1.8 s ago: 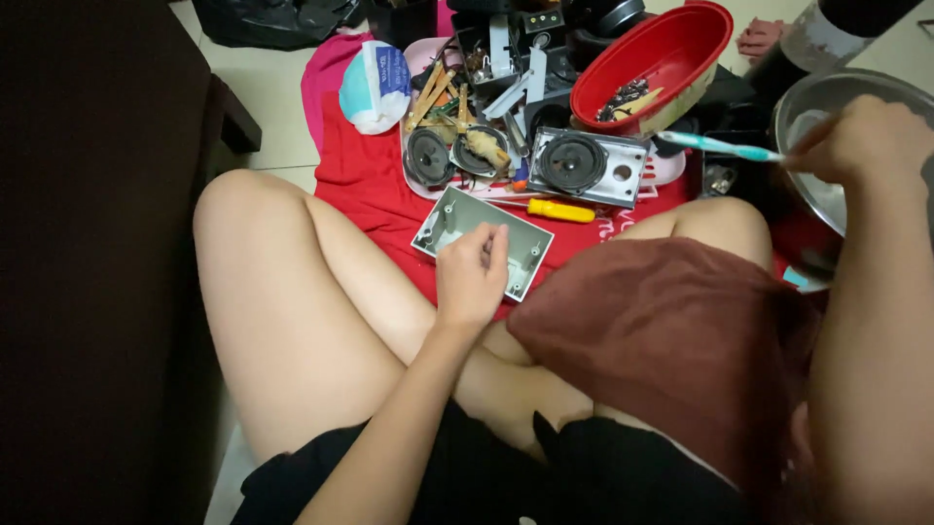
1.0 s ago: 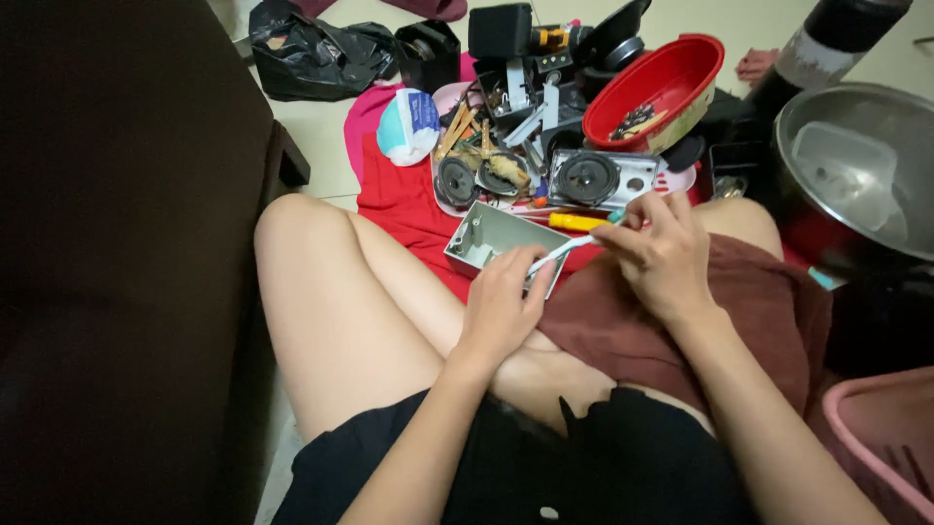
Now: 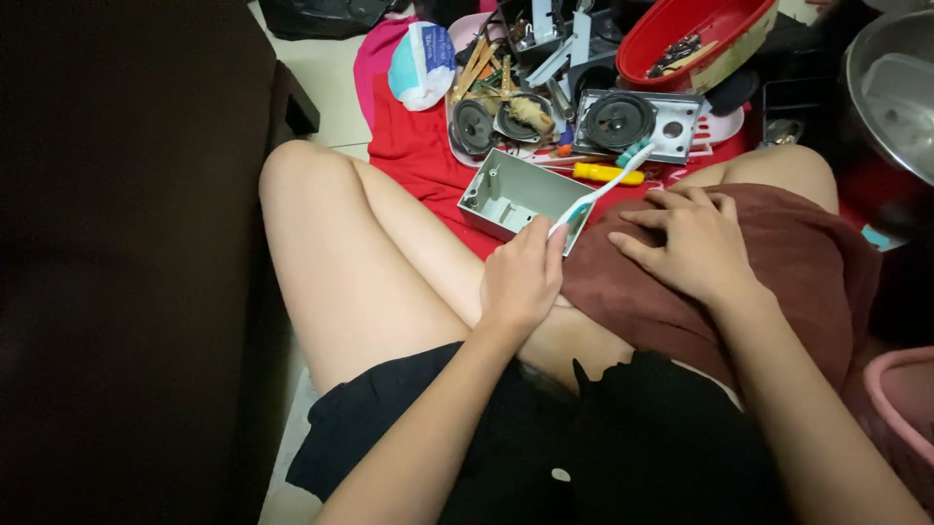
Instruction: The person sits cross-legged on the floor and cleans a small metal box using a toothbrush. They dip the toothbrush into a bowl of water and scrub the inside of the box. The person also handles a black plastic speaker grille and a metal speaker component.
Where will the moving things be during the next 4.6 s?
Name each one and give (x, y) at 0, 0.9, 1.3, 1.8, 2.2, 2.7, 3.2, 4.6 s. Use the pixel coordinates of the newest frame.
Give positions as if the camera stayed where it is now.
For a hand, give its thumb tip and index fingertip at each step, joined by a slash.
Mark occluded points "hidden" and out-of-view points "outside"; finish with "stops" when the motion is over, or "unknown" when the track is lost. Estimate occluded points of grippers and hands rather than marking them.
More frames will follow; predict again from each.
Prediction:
white and teal toothbrush: (598, 193) (600, 193) (601, 194) (601, 193) (600, 191) (618, 213) (605, 186) (651, 187)
left hand: (564, 232)/(549, 243) (568, 230)/(549, 242) (567, 230)/(551, 241) (568, 230)/(552, 243) (565, 231)/(551, 238) (544, 233)/(544, 217) (560, 246)/(554, 225) (573, 296)/(574, 280)
right hand: (618, 241)/(623, 220) (613, 251)/(614, 245) (616, 257)/(621, 249) (616, 247)/(624, 243) (611, 256)/(632, 250) (566, 257)/(561, 267) (568, 239)/(564, 253) (644, 187)/(636, 208)

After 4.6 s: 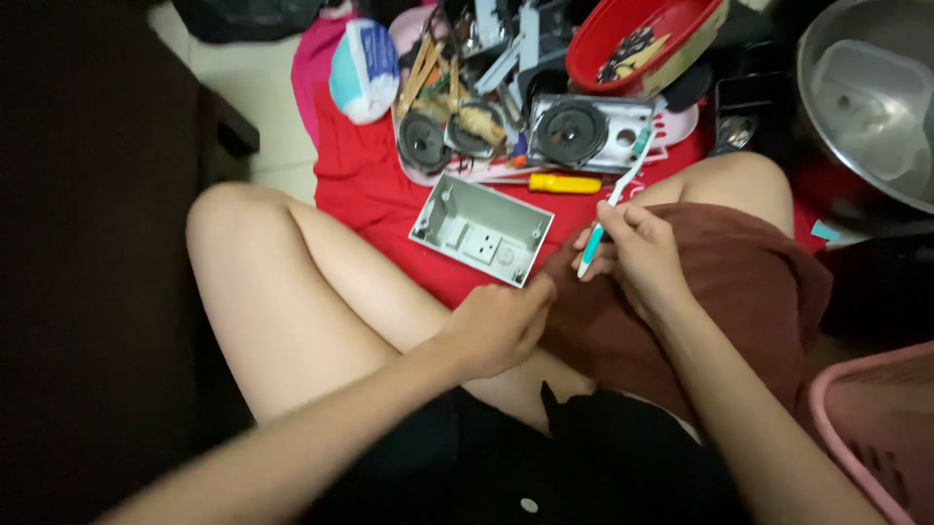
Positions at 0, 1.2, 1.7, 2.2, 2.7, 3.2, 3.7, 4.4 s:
white and teal toothbrush: (613, 201) (625, 211) (623, 209) (553, 188) (568, 180) (556, 189) (558, 207) (478, 208)
left hand: (540, 319)/(540, 302) (336, 293)/(327, 293) (333, 287)/(330, 281) (388, 277)/(388, 268) (314, 235)/(299, 232) (332, 215)/(325, 214) (326, 222)/(317, 224) (421, 259)/(406, 256)
right hand: (606, 203)/(600, 222) (622, 207)/(613, 227) (621, 210)/(607, 225) (533, 219)/(534, 226) (556, 197)/(550, 210) (546, 206)/(541, 222) (548, 222)/(545, 236) (470, 241)/(473, 246)

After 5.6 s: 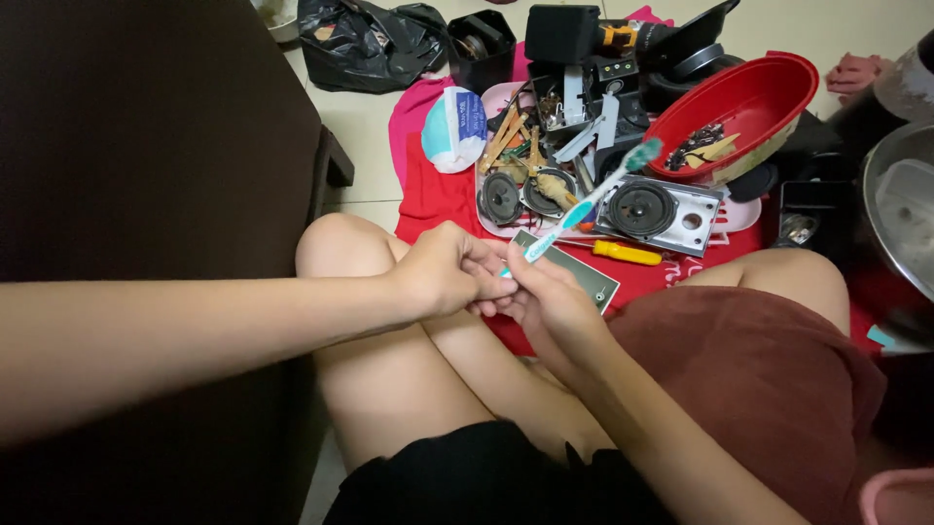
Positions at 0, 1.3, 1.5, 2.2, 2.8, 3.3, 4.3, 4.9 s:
white and teal toothbrush: (578, 213) (630, 212) (638, 208) (643, 221) (845, 228) (926, 245) outside outside
left hand: (506, 289)/(506, 289) (464, 256)/(453, 262) (467, 253)/(453, 258) (468, 266)/(452, 268) (558, 253)/(544, 262) (746, 293)/(772, 284) (794, 307)/(798, 286) (793, 295)/(789, 282)
right hand: (505, 240)/(477, 239) (579, 218)/(545, 225) (586, 216)/(550, 222) (586, 234)/(558, 238) (827, 249)/(799, 236) (886, 287)/(880, 264) outside outside

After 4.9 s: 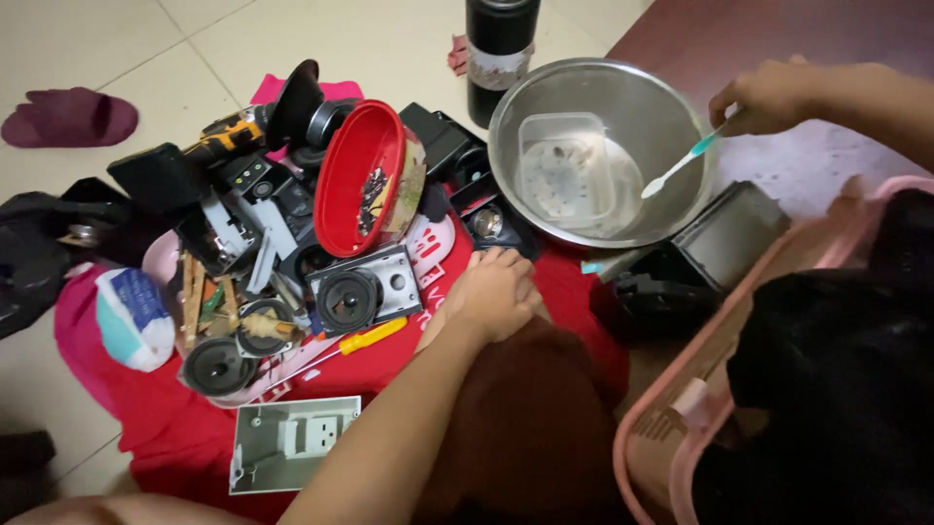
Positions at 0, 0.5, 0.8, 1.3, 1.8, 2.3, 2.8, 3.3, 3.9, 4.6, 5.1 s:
white and teal toothbrush: (692, 155) (664, 175) (666, 179) (674, 171) (655, 170) (676, 146) (682, 145) (681, 149) (640, 159) (591, 208) (342, 284)
left hand: (533, 296)/(526, 281) (532, 294)/(527, 274) (533, 292)/(529, 273) (530, 295)/(527, 275) (530, 295)/(528, 274) (528, 294)/(525, 277) (529, 296)/(521, 277) (494, 306)/(505, 290) (296, 371)/(299, 381) (216, 512)/(226, 506) (239, 522)/(221, 521)
right hand: (724, 135)/(726, 129) (680, 152)/(684, 146) (677, 157)/(677, 142) (693, 147)/(692, 135) (672, 147)/(671, 132) (700, 121)/(697, 106) (714, 125)/(723, 112) (715, 142)/(728, 135) (690, 148)/(686, 140) (636, 204)/(647, 202) (392, 294)/(402, 290)

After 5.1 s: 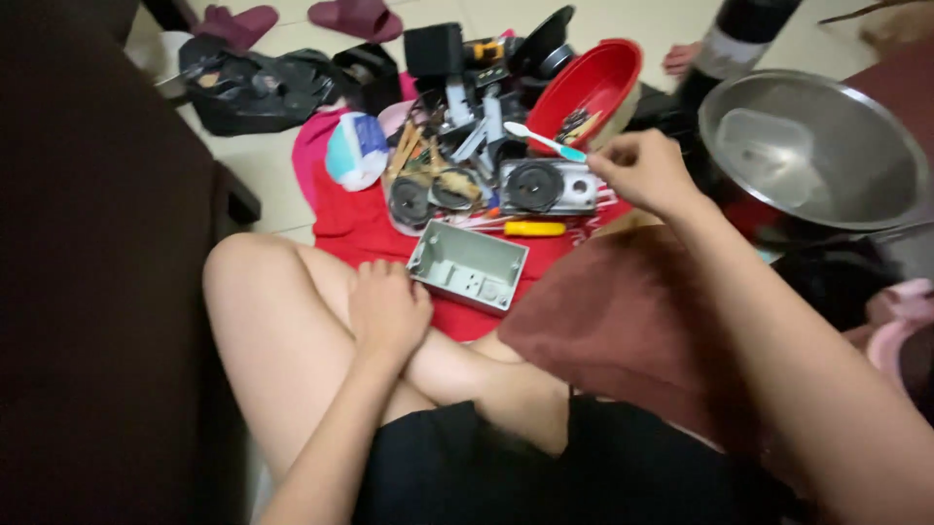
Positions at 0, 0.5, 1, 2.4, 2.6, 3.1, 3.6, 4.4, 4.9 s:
white and teal toothbrush: (558, 147) (517, 203) (513, 257) (478, 282) (483, 292) (487, 284) (483, 283) (475, 278) (468, 282)
black plastic speaker housing: (692, 157) (692, 157) (692, 157) (692, 157) (692, 157) (692, 157) (692, 157) (663, 158) (668, 155)
left hand: (419, 288)/(405, 285) (415, 285)/(401, 287) (434, 293)/(389, 267) (515, 338)/(502, 318) (517, 339)/(500, 307) (497, 303)/(485, 279) (487, 295)/(487, 287) (477, 289)/(472, 278) (475, 292)/(472, 280)
right hand: (594, 166)/(599, 170) (556, 224)/(557, 210) (531, 253)/(532, 235) (483, 288)/(484, 290) (483, 281)/(496, 303) (485, 285)/(487, 280) (604, 196)/(622, 175) (706, 144)/(706, 121) (712, 125)/(697, 101)

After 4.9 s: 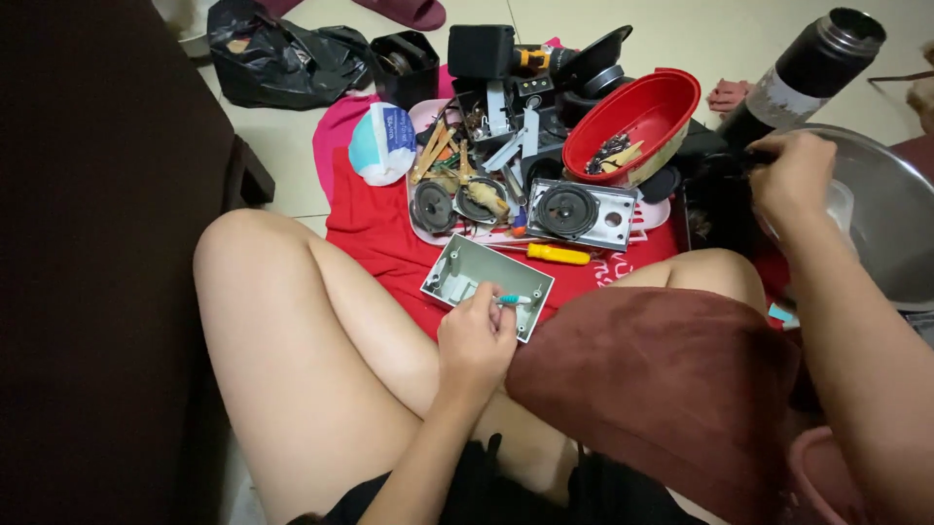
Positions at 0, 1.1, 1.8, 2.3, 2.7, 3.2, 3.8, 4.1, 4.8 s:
white and teal toothbrush: (498, 300) (502, 295) (509, 298) (555, 248) (530, 264) (532, 297) (521, 310) (535, 289) (546, 281)
black plastic speaker housing: (718, 197) (699, 202) (733, 226) stops
left hand: (504, 313)/(502, 299) (506, 304)/(502, 294) (510, 316)/(511, 295) (497, 349)/(494, 311) (495, 347)/(488, 309) (494, 342)/(489, 317) (497, 339)/(492, 322) stops
right hand: (768, 173)/(757, 146) (719, 199)/(775, 147) (514, 328)/(512, 284) (585, 242)/(578, 237) (540, 270)/(536, 259) (543, 291)/(543, 294) (517, 318)/(513, 306) (526, 283)/(528, 283) (538, 280)/(538, 251)

